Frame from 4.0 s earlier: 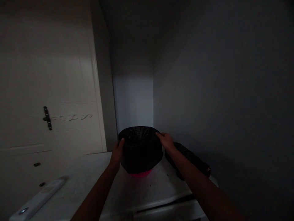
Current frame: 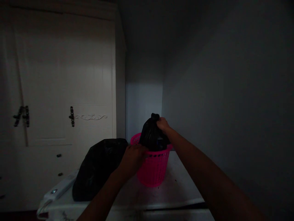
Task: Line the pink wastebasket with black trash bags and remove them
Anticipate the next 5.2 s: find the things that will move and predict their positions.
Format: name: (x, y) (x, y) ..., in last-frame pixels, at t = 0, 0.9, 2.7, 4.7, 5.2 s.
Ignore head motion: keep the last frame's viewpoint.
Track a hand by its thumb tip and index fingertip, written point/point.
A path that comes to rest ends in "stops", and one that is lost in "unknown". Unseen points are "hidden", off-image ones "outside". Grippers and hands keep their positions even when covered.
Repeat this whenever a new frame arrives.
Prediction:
black trash bag: (154, 135) (156, 145) (157, 140) (153, 147) (153, 148)
left hand: (147, 154)/(149, 152) (146, 137)/(148, 136) unknown
right hand: (154, 124)/(152, 124) (154, 142)/(151, 139) (173, 125)/(170, 129) (166, 147)/(164, 147) (166, 144)/(164, 146)

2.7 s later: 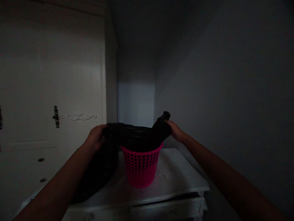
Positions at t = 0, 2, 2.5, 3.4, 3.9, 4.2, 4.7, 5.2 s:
black trash bag: (140, 137) (141, 146) (141, 148) (145, 156) stops
right hand: (161, 123)/(158, 127) (156, 145)/(154, 145) (156, 142)/(154, 144) (169, 169)/(165, 164) (169, 170)/(167, 171) stops

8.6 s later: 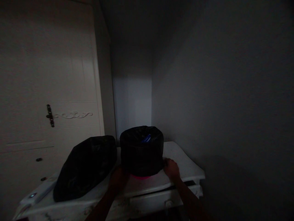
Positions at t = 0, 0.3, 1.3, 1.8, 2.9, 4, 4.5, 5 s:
black trash bag: (142, 151) (142, 151) (142, 151) (142, 151) (141, 153) (143, 139) (144, 133) (147, 134)
left hand: (127, 170)/(128, 168) (127, 171)/(128, 169) (127, 171)/(128, 169) (127, 171)/(128, 169) (124, 161)/(124, 158) unknown
right hand: (166, 163)/(164, 163) (166, 164)/(164, 163) (167, 164)/(164, 163) (167, 163)/(164, 163) (164, 156)/(161, 154) (154, 152)/(163, 140) (144, 142)/(144, 142) unknown

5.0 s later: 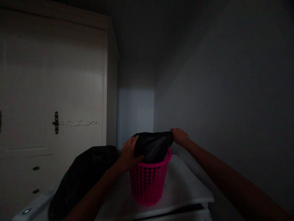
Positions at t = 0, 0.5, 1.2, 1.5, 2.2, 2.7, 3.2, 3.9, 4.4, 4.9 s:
black trash bag: (153, 147) (149, 146) (140, 144) (139, 141) (143, 150) (151, 138) (152, 144) (151, 142) (153, 147) (159, 149)
pink perforated wastebasket: (148, 179) (148, 179) (157, 174) (151, 176) (157, 188) (158, 176) (154, 176) stops
left hand: (142, 156)/(138, 135) (147, 153)/(141, 139) (154, 154)/(152, 141) (161, 161)/(158, 152) (167, 166)/(165, 167) (155, 165)/(151, 151) (129, 142)/(128, 145) (143, 135)/(143, 134) (151, 148)/(145, 138) (157, 139)/(151, 136)

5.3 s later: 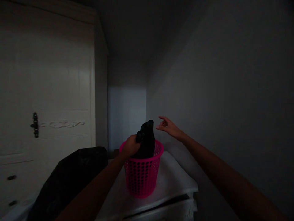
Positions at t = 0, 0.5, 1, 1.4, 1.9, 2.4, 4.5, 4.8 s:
black trash bag: (146, 143) (141, 145) (139, 142) (138, 147) (138, 149) (138, 149) (175, 112) (177, 134)
pink perforated wastebasket: (142, 172) (142, 172) (142, 172) (142, 172) (142, 172) (142, 172) (142, 166) (142, 166)
left hand: (143, 141)/(143, 142) (134, 136)/(129, 133) (133, 129)/(132, 129) (140, 135)/(139, 135) (134, 130)/(134, 133) (134, 134)/(134, 135) (133, 185)/(128, 169) (131, 183)/(127, 169)
right hand: (155, 128)/(156, 118) (146, 133)/(145, 131) (141, 126)/(139, 130) (135, 137)/(133, 134) (133, 133)/(133, 135) (134, 138)/(135, 142) (182, 108)/(185, 102) (181, 128)/(182, 123)

